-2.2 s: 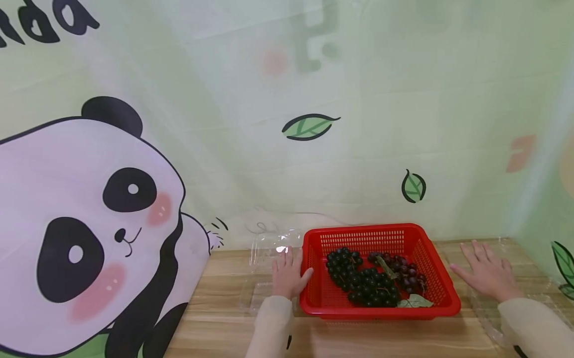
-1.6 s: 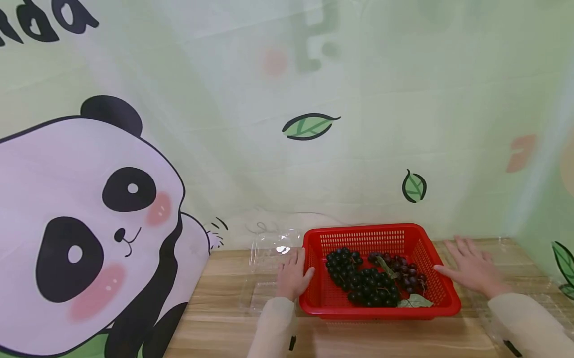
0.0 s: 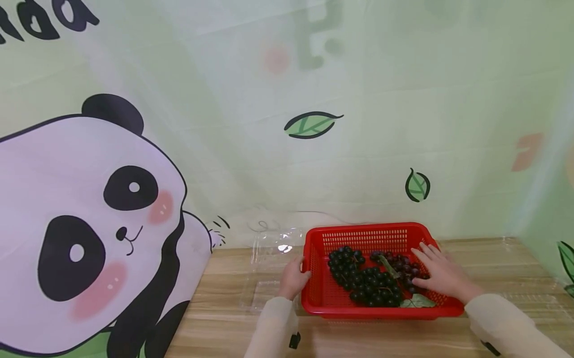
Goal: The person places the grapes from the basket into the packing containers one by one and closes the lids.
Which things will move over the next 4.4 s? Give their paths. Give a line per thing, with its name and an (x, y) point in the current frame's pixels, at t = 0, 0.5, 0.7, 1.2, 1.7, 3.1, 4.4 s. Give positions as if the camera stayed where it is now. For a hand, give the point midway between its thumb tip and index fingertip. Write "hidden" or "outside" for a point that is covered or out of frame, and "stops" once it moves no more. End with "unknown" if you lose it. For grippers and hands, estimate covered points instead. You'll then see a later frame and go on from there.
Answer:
right hand: (399, 259) (394, 263) (392, 265) (387, 267) (387, 266) (392, 258) (392, 263)

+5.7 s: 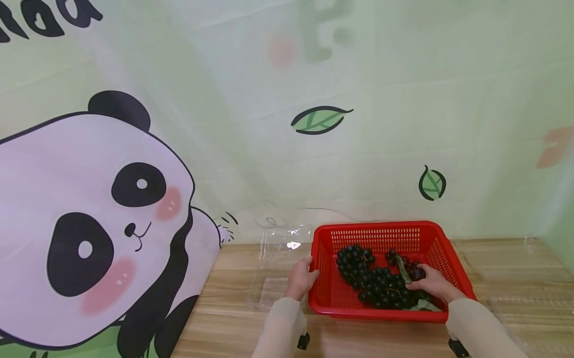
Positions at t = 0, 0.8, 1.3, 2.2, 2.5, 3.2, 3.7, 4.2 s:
right hand: (398, 267) (400, 268) (400, 269) (401, 267) (401, 264) (403, 257) (404, 254) (405, 250)

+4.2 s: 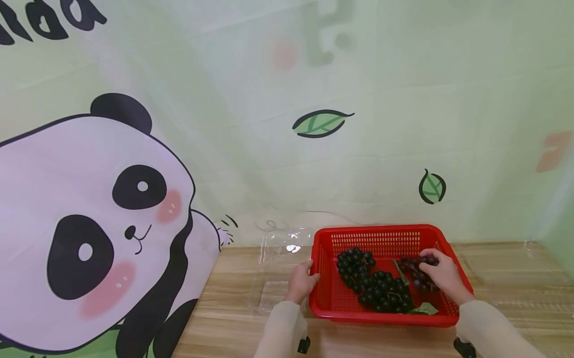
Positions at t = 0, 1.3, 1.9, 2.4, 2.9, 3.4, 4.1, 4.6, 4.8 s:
bunch of red-purple grapes: (420, 271) (421, 262) (417, 261) (415, 261) (411, 259) (405, 257) (398, 255) (392, 253) (390, 251)
right hand: (406, 253) (404, 241) (399, 239) (397, 239) (393, 237) (388, 236) (380, 234) (374, 233) (372, 231)

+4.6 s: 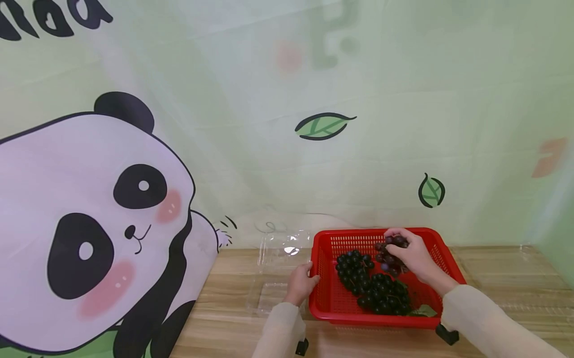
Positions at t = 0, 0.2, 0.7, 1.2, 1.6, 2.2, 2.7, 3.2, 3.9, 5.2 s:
bunch of red-purple grapes: (392, 255) (390, 253) (385, 253) (380, 254) (381, 256) (381, 259) (383, 260) (385, 261) (388, 260) (414, 247)
left hand: (312, 262) (311, 262) (311, 262) (310, 260) (295, 260) (273, 265) (261, 271) (258, 280) (275, 270) (305, 268)
right hand: (374, 235) (372, 234) (367, 233) (362, 234) (363, 237) (364, 240) (366, 240) (368, 240) (369, 240) (390, 227)

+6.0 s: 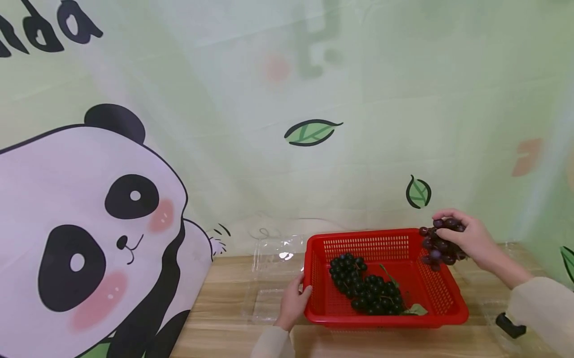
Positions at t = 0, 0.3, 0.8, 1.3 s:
bunch of red-purple grapes: (442, 243) (456, 245) (482, 252) (509, 263)
right hand: (418, 220) (431, 222) (455, 227) (479, 235)

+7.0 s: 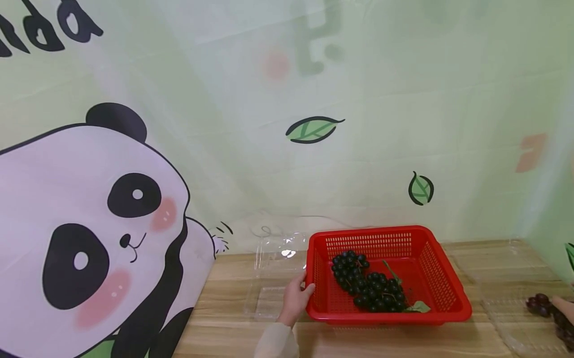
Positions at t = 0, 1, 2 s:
right hand: (547, 279) (462, 252) (403, 257)

